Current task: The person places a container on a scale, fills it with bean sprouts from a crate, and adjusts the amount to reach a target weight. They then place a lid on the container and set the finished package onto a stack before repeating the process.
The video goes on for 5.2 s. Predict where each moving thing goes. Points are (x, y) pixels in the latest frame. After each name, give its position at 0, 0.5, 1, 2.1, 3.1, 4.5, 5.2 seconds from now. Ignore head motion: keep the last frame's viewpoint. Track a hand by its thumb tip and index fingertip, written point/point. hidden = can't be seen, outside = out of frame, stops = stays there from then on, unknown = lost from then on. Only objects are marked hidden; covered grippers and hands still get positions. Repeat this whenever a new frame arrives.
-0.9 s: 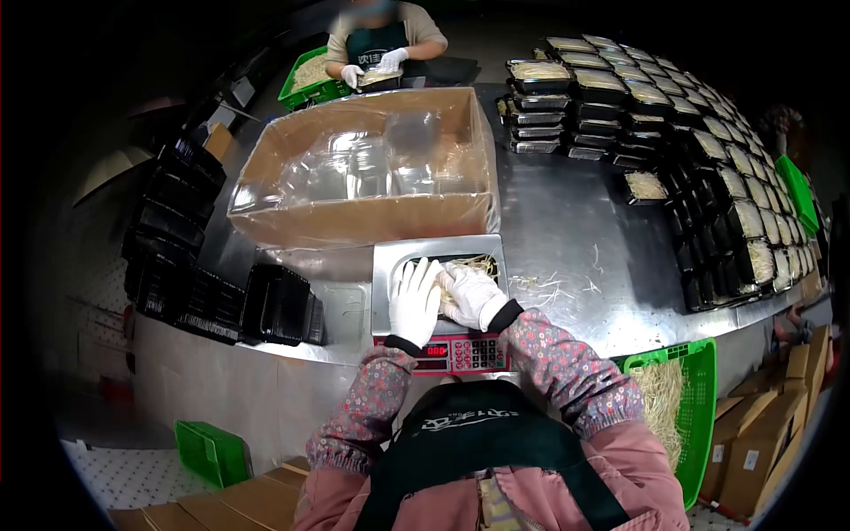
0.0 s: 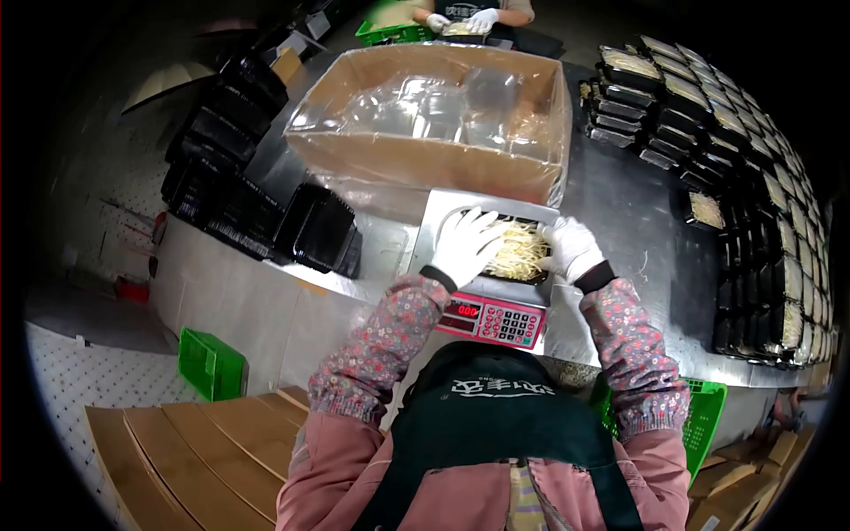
pinch of bean sprouts: hidden (567, 207) (528, 231) hidden hidden hidden hidden
left hand: (494, 243)/(501, 226) (472, 220)/(477, 201) (424, 219)/(439, 210) (499, 250)/(503, 210) (494, 237)/(496, 225) (438, 260)/(442, 240) (488, 265)/(487, 227)
right hand: (546, 263)/(543, 233) (585, 218)/(587, 214) (526, 247)/(525, 231) (543, 249)/(537, 232) (514, 242)/(510, 223) (476, 266)/(486, 219) (531, 243)/(531, 216)

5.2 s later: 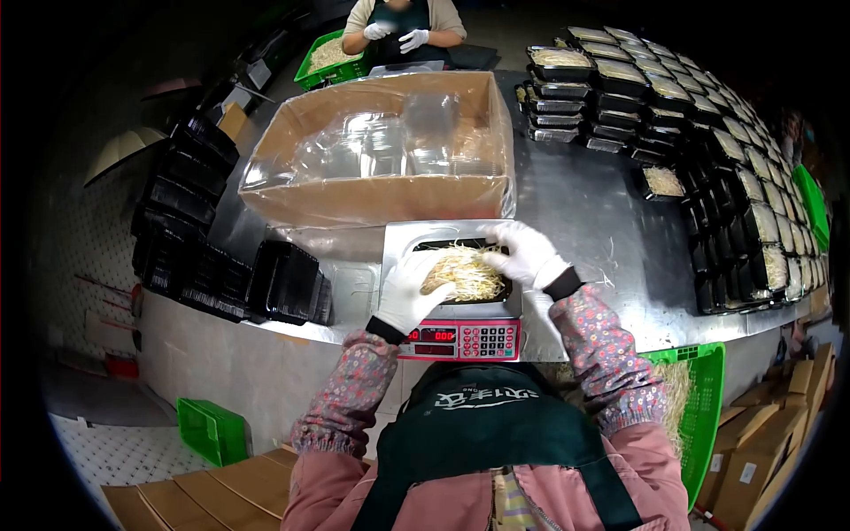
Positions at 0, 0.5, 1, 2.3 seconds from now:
black plastic tray of bean sprouts: (462, 272) (464, 273) (466, 272) (436, 283)
left hand: (450, 290)/(441, 253) (437, 254)/(437, 248) (444, 250)/(447, 244) (442, 285)/(440, 261)
right hand: (487, 259)/(483, 233) (496, 253)/(493, 239) (500, 248)/(497, 236) (479, 214)/(487, 199)

